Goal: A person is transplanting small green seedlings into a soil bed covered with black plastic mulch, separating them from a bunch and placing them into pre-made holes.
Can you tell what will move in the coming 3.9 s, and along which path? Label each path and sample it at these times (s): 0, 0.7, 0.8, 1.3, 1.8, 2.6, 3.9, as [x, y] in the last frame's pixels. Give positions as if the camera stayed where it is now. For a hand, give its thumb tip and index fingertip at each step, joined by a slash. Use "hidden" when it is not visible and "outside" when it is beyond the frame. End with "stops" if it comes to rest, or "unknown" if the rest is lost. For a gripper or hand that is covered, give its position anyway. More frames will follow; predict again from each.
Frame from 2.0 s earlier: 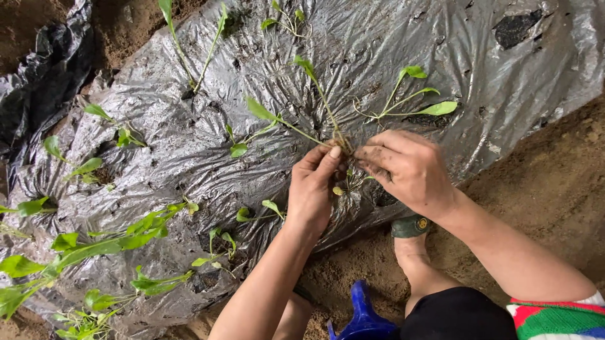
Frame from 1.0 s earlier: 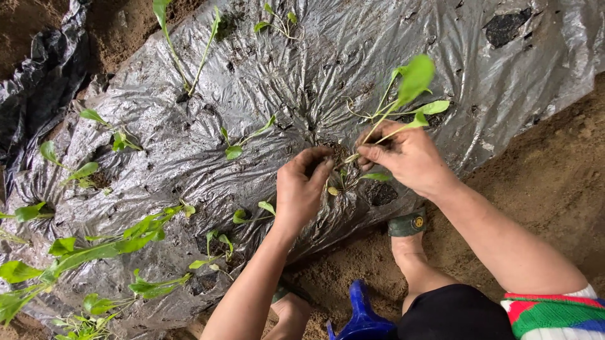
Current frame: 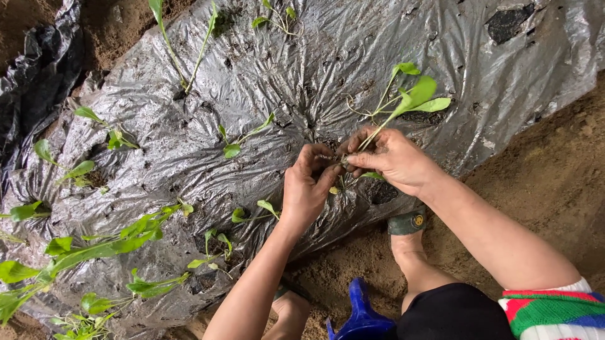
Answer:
two-leaf seedling with thin pale stems: [389, 119] [375, 89] [353, 83] [307, 95] [306, 123] [294, 129] [302, 128]
left hand: [337, 167]/[331, 156] [315, 156]/[302, 135] [314, 165]/[303, 141] [316, 171]/[309, 143] stops
right hand: [346, 157]/[343, 149] [330, 133]/[330, 123] [329, 126]/[329, 118] [310, 125]/[313, 119] [309, 123]/[310, 126] [311, 124]/[316, 132] [312, 126]/[316, 132]

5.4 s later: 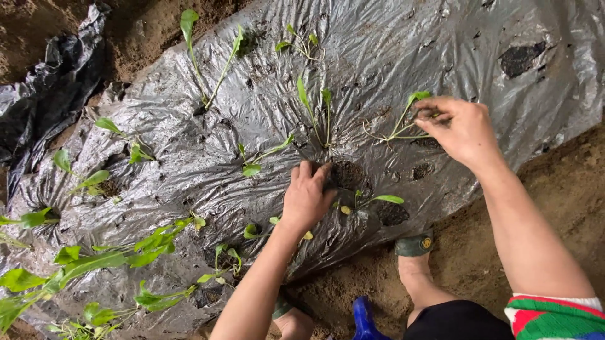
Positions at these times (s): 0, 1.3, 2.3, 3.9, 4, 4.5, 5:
large long-stemmed two-leaf seedling: [210, 68] [210, 68] [213, 66] [149, 131] stops
left hand: [335, 190]/[327, 160] [263, 90]/[269, 74] [206, 105]/[212, 82] [196, 114]/[192, 110] stops
right hand: [417, 126]/[418, 107] [298, 83]/[276, 68] [299, 86]/[276, 78] [565, 195]/[568, 204] [530, 191]/[542, 191] [514, 189]/[528, 180] [451, 92]/[446, 80]

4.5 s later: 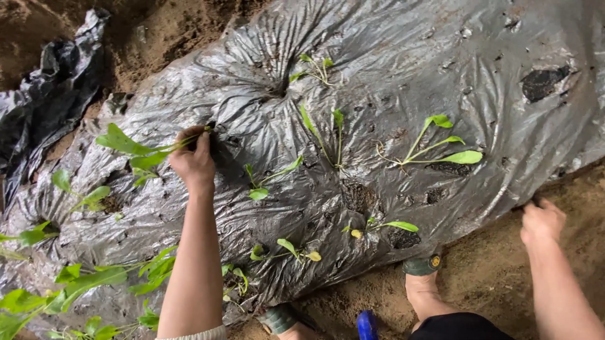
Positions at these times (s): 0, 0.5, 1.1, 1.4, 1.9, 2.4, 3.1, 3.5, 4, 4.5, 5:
large long-stemmed two-leaf seedling: [153, 151] [156, 150] [160, 129] [160, 124] [148, 129] stops
three-leaf seedling: [430, 146] [430, 146] [430, 146] [430, 146] [430, 146] [430, 146] [441, 149] [421, 136] [409, 147] [422, 152] [450, 154]
left hand: [204, 134]/[202, 130] [209, 136]/[202, 130] [213, 131]/[209, 123] [209, 132]/[205, 121] [206, 149]/[185, 128] [222, 160]/[211, 146] [402, 175]/[395, 169] [402, 174]/[397, 175] [405, 187]/[399, 190] [412, 191]/[406, 195] [408, 196]/[402, 197]
right hand: [526, 211]/[541, 202] [480, 130]/[474, 116] [228, 123]/[215, 116] [217, 125]/[207, 128] [228, 130]/[229, 131] [441, 174]/[450, 152] [429, 199]/[426, 191] [414, 196]/[410, 197] [411, 189]/[406, 190] [413, 193]/[405, 189] [417, 185]/[412, 181]

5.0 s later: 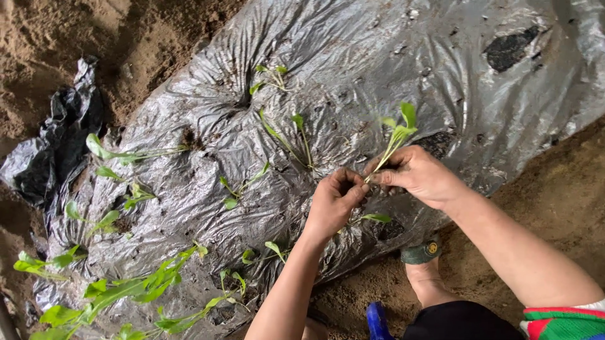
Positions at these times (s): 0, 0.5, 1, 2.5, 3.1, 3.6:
three-leaf seedling: [394, 142] [274, 71] [236, 82] [226, 94] [232, 90] [220, 97]
left hand: [366, 187]/[361, 188] [263, 148]/[244, 123] [275, 155]/[264, 126] [272, 156]/[269, 135] [280, 157]/[269, 135] [281, 157]/[268, 134]
right hand: [371, 176]/[367, 172] [265, 105]/[263, 103] [240, 100]/[247, 98] [259, 100]/[259, 103] [258, 113]/[260, 102] [259, 100]/[249, 108]

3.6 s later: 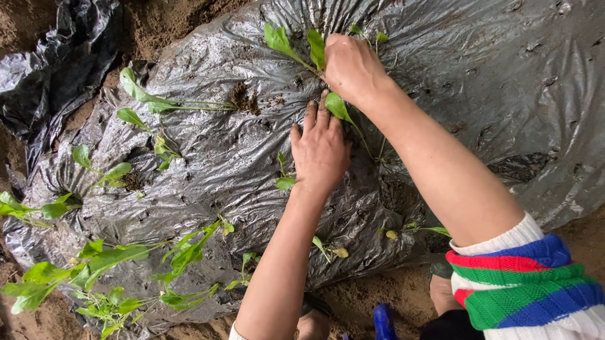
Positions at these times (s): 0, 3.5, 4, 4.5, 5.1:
three-leaf seedling: [301, 53] [312, 42] stops
bunch of small seedlings: [109, 311] [131, 293] outside outside outside
left hand: [348, 140]/[336, 110] [149, 305]/[144, 306] outside outside outside

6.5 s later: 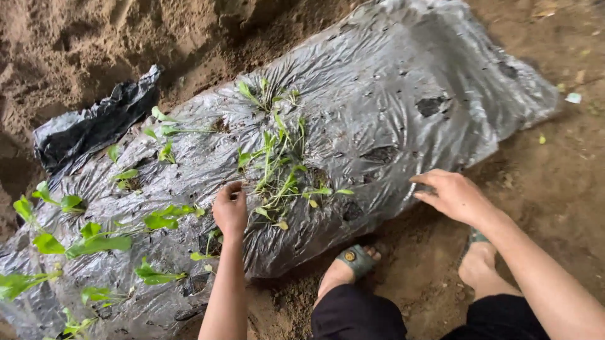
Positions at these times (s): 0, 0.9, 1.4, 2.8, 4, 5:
slender seedling with a yellowed leaf: hidden [230, 155] [247, 147] [348, 151] [376, 144] [385, 148]
left hand: [244, 195]/[241, 187] [231, 170]/[231, 174] [253, 165]/[249, 167] [331, 179]/[330, 178] [360, 166]/[358, 163] [371, 167]/[369, 167]
right hand: [416, 198]/[413, 182] [364, 203]/[359, 195] [345, 191]/[339, 187] [340, 166]/[337, 169] [361, 160]/[361, 165] [372, 156]/[367, 158]

